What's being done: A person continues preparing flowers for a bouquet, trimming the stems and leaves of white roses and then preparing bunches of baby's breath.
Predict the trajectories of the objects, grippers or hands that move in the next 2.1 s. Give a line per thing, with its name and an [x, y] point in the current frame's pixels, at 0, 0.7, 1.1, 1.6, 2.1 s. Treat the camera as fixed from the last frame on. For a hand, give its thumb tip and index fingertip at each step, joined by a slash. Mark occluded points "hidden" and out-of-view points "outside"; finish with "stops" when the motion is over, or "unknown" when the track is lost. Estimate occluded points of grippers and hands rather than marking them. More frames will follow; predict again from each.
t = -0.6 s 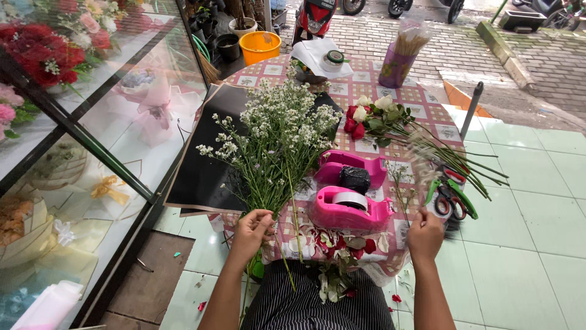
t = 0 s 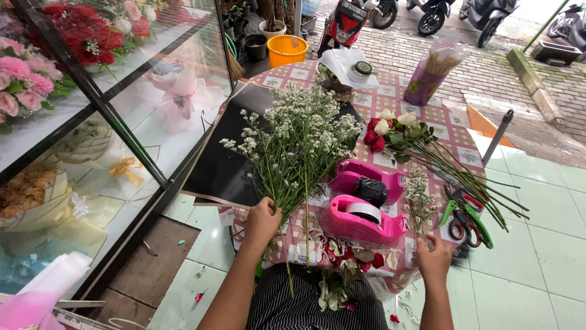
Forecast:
long branching white flower stem: [275, 183] [299, 152] [321, 160] [312, 177] [308, 175]
left hand: [281, 209]/[276, 211] [278, 213]/[282, 217] [316, 233]/[323, 221] [320, 218]/[326, 222] [313, 202]/[315, 205]
right hand: [421, 239]/[427, 236] [429, 231]/[432, 228] [350, 244]/[347, 226] [336, 219]/[332, 234] [300, 302]/[305, 317]

